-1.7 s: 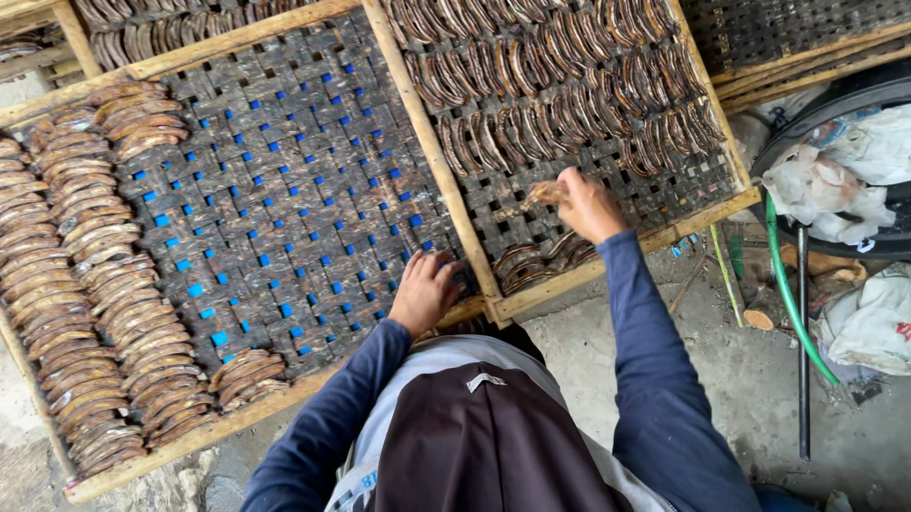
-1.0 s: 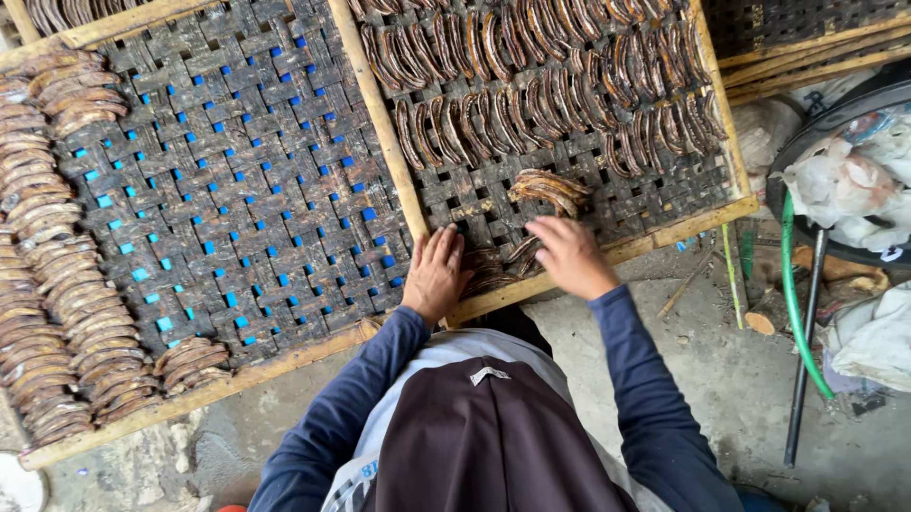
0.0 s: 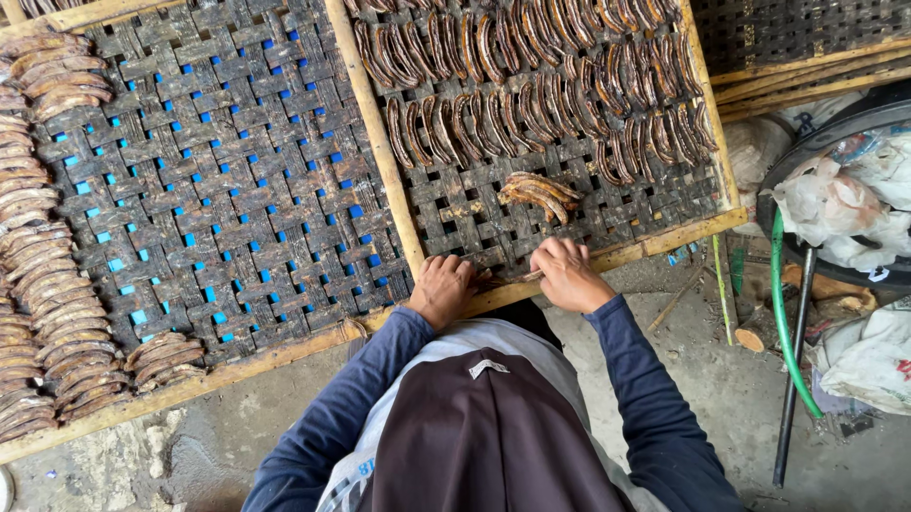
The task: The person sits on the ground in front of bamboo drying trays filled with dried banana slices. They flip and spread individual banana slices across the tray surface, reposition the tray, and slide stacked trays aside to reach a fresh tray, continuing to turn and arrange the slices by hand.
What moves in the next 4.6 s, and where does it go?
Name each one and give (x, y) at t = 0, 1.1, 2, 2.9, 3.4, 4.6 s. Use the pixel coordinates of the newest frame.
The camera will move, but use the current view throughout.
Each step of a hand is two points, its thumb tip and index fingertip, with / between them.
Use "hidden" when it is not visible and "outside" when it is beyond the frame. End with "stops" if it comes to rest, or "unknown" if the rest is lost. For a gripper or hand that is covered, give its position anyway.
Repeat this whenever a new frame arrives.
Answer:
small bunch of dark dried banana slices: (498, 279) (498, 239) (507, 240) (528, 226) hidden (509, 224)
left hand: (472, 284)/(467, 270) (483, 255)/(485, 244) (501, 262)/(508, 253) (508, 244)/(513, 214) (426, 223)/(416, 199) (362, 190)/(366, 189)
right hand: (548, 280)/(539, 270) (524, 245)/(519, 224) (510, 247)/(515, 238) (543, 230)/(549, 217) (388, 124)/(380, 108) (398, 209)/(396, 199)

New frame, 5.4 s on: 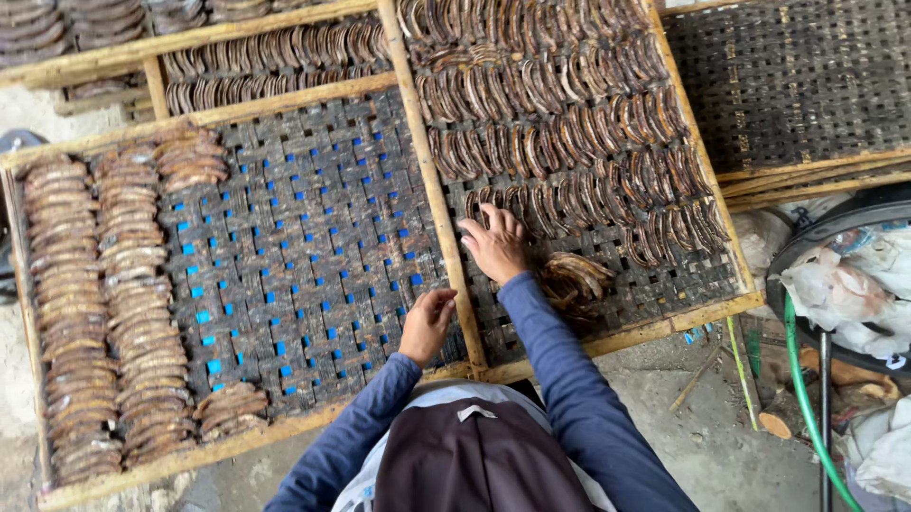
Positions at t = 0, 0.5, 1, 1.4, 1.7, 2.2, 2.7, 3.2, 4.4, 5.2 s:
bunch of golden-brown dried banana slices: (578, 273) (578, 273) (578, 273) (554, 284) (554, 299) (548, 301) (530, 320) (488, 308) (504, 320) (540, 324)
small bunch of dark dried banana slices: (564, 302) (564, 302) (564, 302) (533, 308) (532, 318) (503, 300) hidden hidden hidden hidden
bunch of curved dried banana slices: (545, 208) (545, 208) (545, 208) (545, 208) (545, 208) (545, 208) (545, 208) (545, 208) (535, 226) (574, 221)
left hand: (451, 302)/(451, 296) (440, 308)/(441, 302) (461, 319)/(461, 309) (499, 322)/(500, 294) (494, 316)/(494, 303) (475, 311)/(471, 303) (513, 340)/(520, 314) (499, 312)/(494, 309) (510, 318)/(487, 323) (527, 322)/(500, 325)
right hand: (464, 241)/(466, 226) (496, 217)/(496, 202) (537, 237)/(537, 222) (539, 330)/(557, 264) (546, 331)/(554, 284) (548, 311)/(558, 290) (509, 323)/(526, 299) (502, 303)/(491, 296) (500, 218)/(458, 222) (528, 212)/(512, 218)

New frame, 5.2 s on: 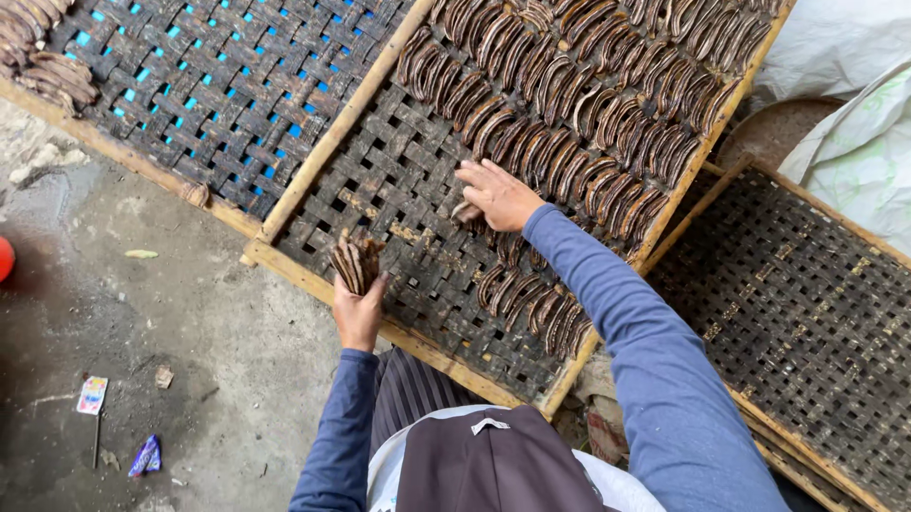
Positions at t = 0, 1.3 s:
bunch of golden-brown dried banana slices: (357, 263) (430, 289)
bunch of curved dried banana slices: (475, 219) (508, 250)
left hand: (383, 274)/(363, 257) (457, 299)/(443, 287)
right hand: (486, 204)/(468, 196) (516, 237)/(509, 232)

